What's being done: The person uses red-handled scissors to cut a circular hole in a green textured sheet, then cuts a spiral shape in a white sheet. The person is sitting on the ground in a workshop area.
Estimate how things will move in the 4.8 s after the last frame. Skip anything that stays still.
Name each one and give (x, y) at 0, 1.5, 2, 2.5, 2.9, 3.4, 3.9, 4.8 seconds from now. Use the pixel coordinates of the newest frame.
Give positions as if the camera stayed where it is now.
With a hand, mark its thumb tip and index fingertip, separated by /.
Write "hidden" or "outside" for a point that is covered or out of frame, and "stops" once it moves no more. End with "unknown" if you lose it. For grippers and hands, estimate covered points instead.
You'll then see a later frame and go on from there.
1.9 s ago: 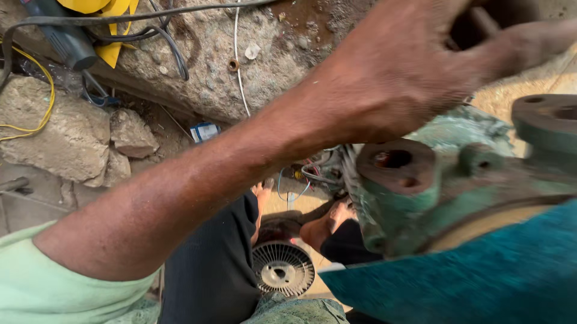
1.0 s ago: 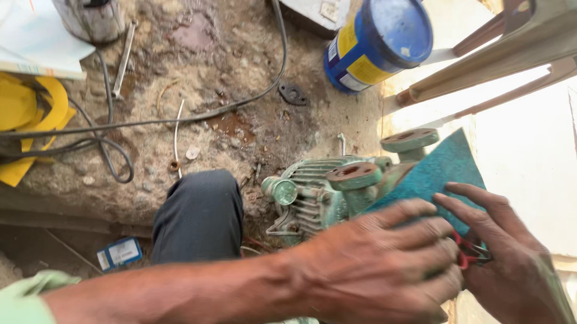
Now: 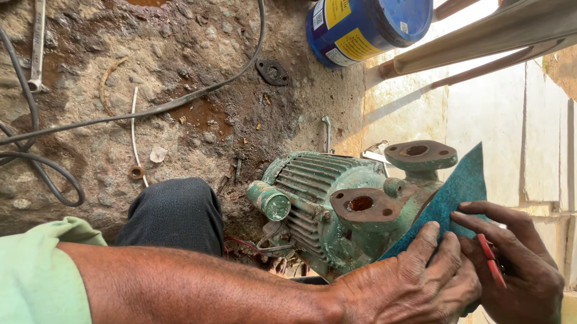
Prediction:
green patterned sheet: (444, 221) (418, 230) (406, 221) (409, 228) (416, 230) (416, 232) (415, 232) (427, 246)
red-handled scissors: (500, 265) (417, 308) (449, 297) (510, 271) (483, 251) (474, 232) stops
left hand: (447, 292)/(457, 264) (423, 256)/(427, 229) (417, 258)/(418, 232) (423, 257)/(428, 233) (423, 266)/(434, 217) (420, 257)/(431, 186) (418, 257)/(431, 186) (422, 261)/(468, 182)
right hand: (463, 240)/(463, 215) (398, 276)/(428, 286) (436, 267)/(457, 264) (480, 270)/(495, 233) (448, 243)/(462, 216) (434, 221)/(448, 205) (434, 217)/(445, 200) (437, 218)/(452, 199)

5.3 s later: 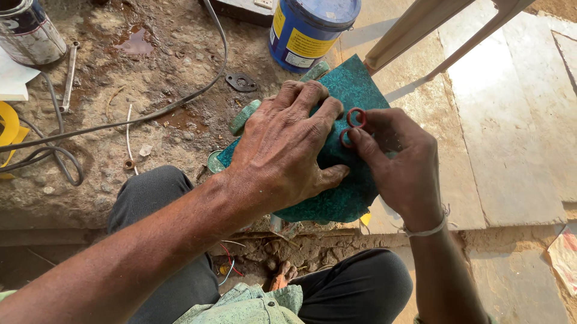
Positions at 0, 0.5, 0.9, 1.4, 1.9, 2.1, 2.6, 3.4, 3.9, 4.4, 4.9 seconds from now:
red-handled scissors: (383, 140) (382, 150) (390, 143) (386, 135) (387, 148) (386, 140) (388, 142) (418, 89) (461, 126) (467, 133) (460, 125)
left hand: (342, 175)/(335, 100) (339, 174)/(330, 112) (340, 176)/(330, 114) (341, 176)/(331, 113) (342, 177)/(332, 96) (343, 177)/(334, 94) (342, 174)/(331, 91) (344, 174)/(331, 107) (345, 174)/(332, 105) (345, 176)/(333, 107) (346, 175)/(332, 102)
right hand: (350, 139)/(354, 123) (353, 142)/(358, 127) (359, 139)/(364, 125) (356, 132)/(361, 117) (345, 144)/(349, 126) (347, 137)/(354, 125) (349, 134)/(354, 121) (426, 82)/(438, 63) outside/(497, 108) (522, 102)/(478, 127) (502, 90)/(452, 118)

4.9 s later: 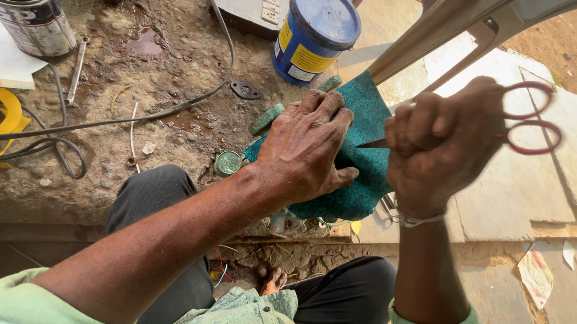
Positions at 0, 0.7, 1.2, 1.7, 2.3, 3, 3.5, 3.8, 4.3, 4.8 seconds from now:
green patterned sheet: (341, 151) (340, 153) (338, 153) (338, 152) (336, 153) (335, 153) (343, 151) (354, 145) (400, 166) (338, 164)
red-handled scissors: (460, 132) (458, 147) (459, 143) (477, 128) (463, 118) (450, 112) (526, 196) (416, 185) (475, 217) (461, 258)
left hand: (352, 176)/(343, 109) (350, 178)/(349, 124) (352, 177)/(343, 112) (352, 180)/(342, 116) (351, 178)/(342, 115) (352, 180)/(345, 118) (352, 173)/(339, 90) (358, 159)/(360, 76) (366, 194)/(367, 182) (316, 183)/(314, 169)
right hand: (496, 104)/(453, 126) (486, 128)/(447, 150) (468, 126)/(439, 144) (452, 113)/(426, 139) (452, 105)/(419, 131) (445, 111)/(417, 136) (490, 156)/(470, 178) (385, 185)/(379, 179) (453, 215)/(441, 209) (419, 227)/(432, 224)

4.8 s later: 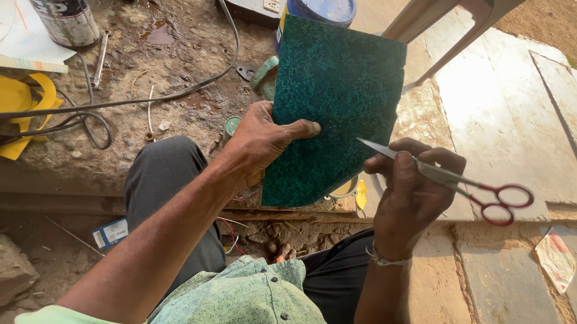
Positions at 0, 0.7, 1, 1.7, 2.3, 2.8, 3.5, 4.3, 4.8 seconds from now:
green patterned sheet: (334, 112) (329, 102) (330, 111) (326, 105) (336, 117) (349, 113) (358, 109) (492, 119) (464, 91)
red-handled scissors: (446, 180) (394, 180) (378, 189) (390, 167) (367, 183) (368, 144) (359, 145) (495, 167) (478, 178)
left hand: (314, 129)/(313, 121) (314, 131)/(317, 124) (314, 131)/(316, 136) (317, 129)/(316, 134) (320, 128)/(321, 132) (331, 141)/(331, 135) (340, 146)/(338, 140) (415, 154)/(425, 133) (414, 145)/(411, 153)
right hand: (407, 157)/(420, 154) (359, 152)/(362, 141) (344, 149)/(345, 142) (351, 138)/(351, 127) (335, 146)/(336, 141) (357, 144)/(359, 127) (339, 150)/(346, 139) (425, 147)/(422, 145) (424, 153)/(426, 155)

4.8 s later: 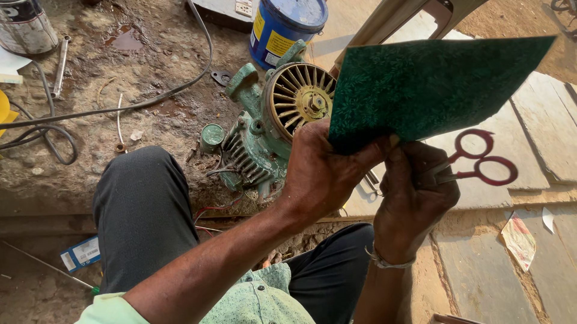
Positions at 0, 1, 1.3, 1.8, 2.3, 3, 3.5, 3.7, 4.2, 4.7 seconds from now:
green patterned sheet: (428, 90) (336, 97) (314, 100) (311, 110) (309, 106) (307, 106) (308, 111) (308, 110) (307, 109) (311, 106)
red-handled scissors: (446, 171) (435, 110) (367, 104) (364, 111) (341, 117) (338, 130) (342, 111) (341, 116) (343, 128) (342, 149)
left hand: (387, 143)/(384, 150) (331, 93)/(326, 75) (310, 95)/(298, 18) (314, 119)/(316, 97) (314, 116)/(303, 114) (310, 117)/(308, 105) (315, 112)/(311, 102) (317, 116)/(309, 107) (321, 132)/(308, 97) (317, 136)/(310, 101)
right hand: (396, 150)/(398, 152) (410, 106)/(409, 88) (354, 109)/(375, 83) (355, 115)/(364, 104) (329, 116)/(328, 106) (329, 131)/(330, 106) (326, 111)/(325, 100) (326, 117)/(325, 105) (329, 130)/(329, 109) (329, 139)/(328, 118)

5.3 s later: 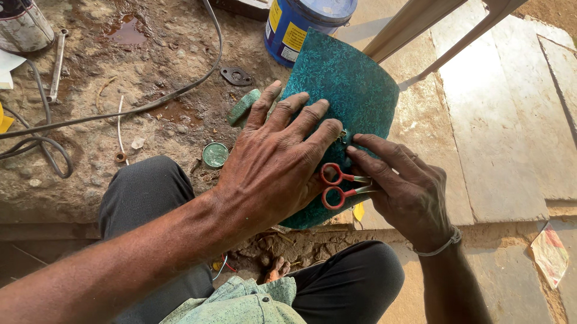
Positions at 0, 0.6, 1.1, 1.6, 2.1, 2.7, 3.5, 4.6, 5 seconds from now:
green patterned sheet: (335, 128) (340, 119) (338, 118) (335, 122) (332, 130) (335, 126) (318, 137) (323, 132) (326, 134)
red-handled scissors: (359, 186) (357, 189) (358, 185) (377, 171) (364, 138) (363, 164) (371, 120) (411, 168) (407, 192)
left hand: (329, 175)/(335, 127) (314, 170)/(335, 157) (315, 169)/(334, 154) (327, 173)/(337, 152) (329, 173)/(344, 145) (310, 173)/(325, 167) (330, 147)/(335, 110) (349, 195)/(339, 141) (367, 203)/(347, 137)
right hand: (352, 174)/(349, 151) (353, 175)/(348, 148) (354, 171)/(348, 147) (360, 148)/(356, 130) (351, 136)/(349, 119) (351, 160)/(352, 140) (359, 131)/(352, 122) (396, 170)/(390, 159) (394, 188)/(377, 161)

